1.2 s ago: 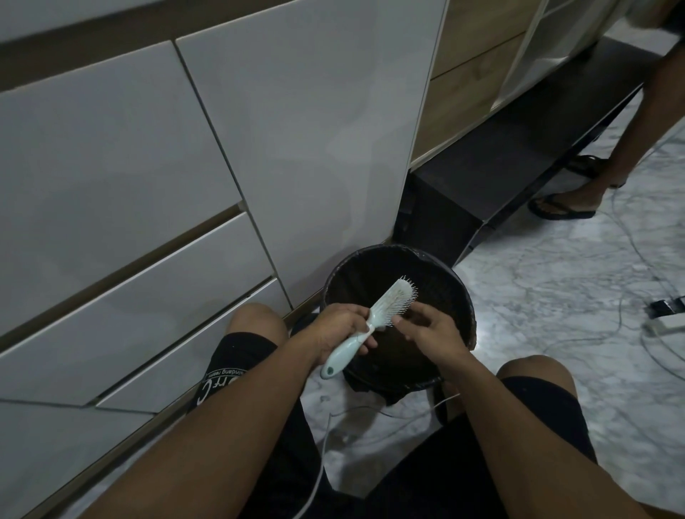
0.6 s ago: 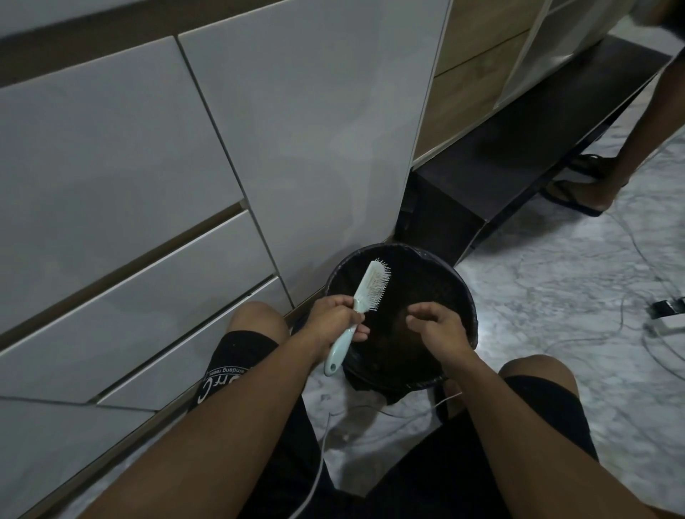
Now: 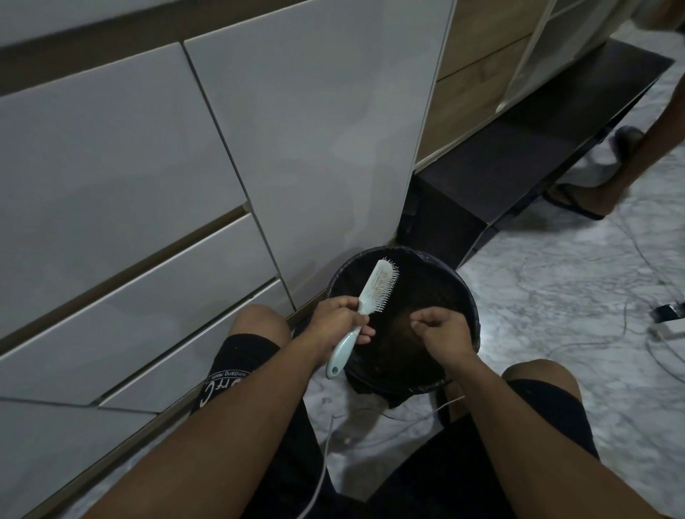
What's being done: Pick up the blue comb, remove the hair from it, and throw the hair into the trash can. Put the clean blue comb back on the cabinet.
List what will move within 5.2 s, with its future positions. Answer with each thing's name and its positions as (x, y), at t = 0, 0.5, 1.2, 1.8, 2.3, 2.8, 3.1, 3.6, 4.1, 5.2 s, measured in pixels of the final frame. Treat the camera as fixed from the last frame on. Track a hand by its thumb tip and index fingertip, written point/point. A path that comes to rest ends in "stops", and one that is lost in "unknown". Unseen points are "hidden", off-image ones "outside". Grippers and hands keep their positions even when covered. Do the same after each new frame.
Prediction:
light blue comb: (363, 316) (380, 292) (384, 279) (358, 268) (377, 268) (385, 259) (387, 238) (360, 127) (350, 114) (346, 150)
left hand: (366, 323)/(368, 307) (384, 296)/(385, 287) (386, 284)/(390, 271) (359, 271)/(364, 266) (380, 275)/(385, 263) (383, 275)/(393, 255) (383, 249)/(394, 237) (349, 134)/(358, 100) (333, 121)/(345, 107) (346, 158)/(331, 100)
right hand: (413, 325)/(409, 319) (431, 285)/(424, 267) (409, 275)/(404, 255) (427, 268)/(419, 261) (400, 240)/(395, 249) (426, 219)/(431, 216) (469, 197)/(457, 208) (388, 90)/(425, 61) (392, 77)/(423, 62) (380, 159)/(378, 152)

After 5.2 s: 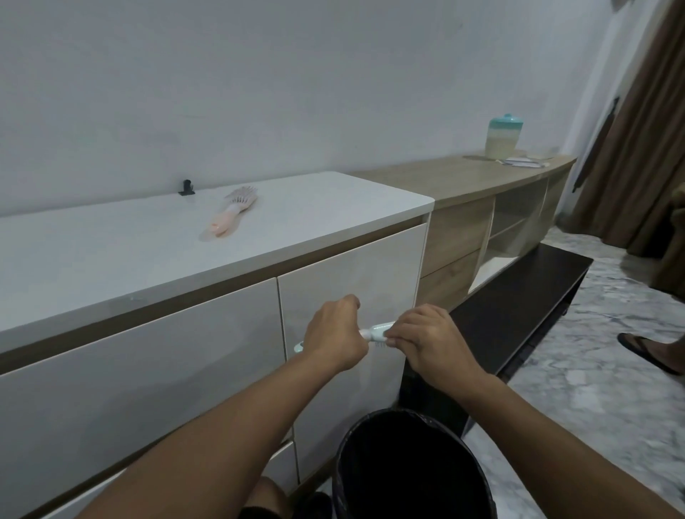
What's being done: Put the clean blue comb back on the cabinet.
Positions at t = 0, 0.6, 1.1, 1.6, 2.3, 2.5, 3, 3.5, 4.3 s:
light blue comb: (366, 335) (366, 332) (365, 340) (360, 330) (352, 313) (345, 291) (284, 208) (286, 207) (280, 204)
left hand: (366, 340)/(356, 304) (364, 332)/(365, 347) (362, 341)/(368, 358) (362, 328)/(357, 341) (356, 311)/(351, 325) (348, 300)/(349, 294) (281, 215)/(275, 209) (279, 208)/(274, 211) (283, 217)/(265, 204)
right hand: (389, 342)/(387, 337) (399, 321)/(402, 308) (413, 307)/(412, 306) (391, 306)/(392, 284) (397, 283)/(399, 259) (372, 263)/(365, 246) (306, 186)/(300, 170) (293, 197)/(288, 190) (300, 206)/(315, 193)

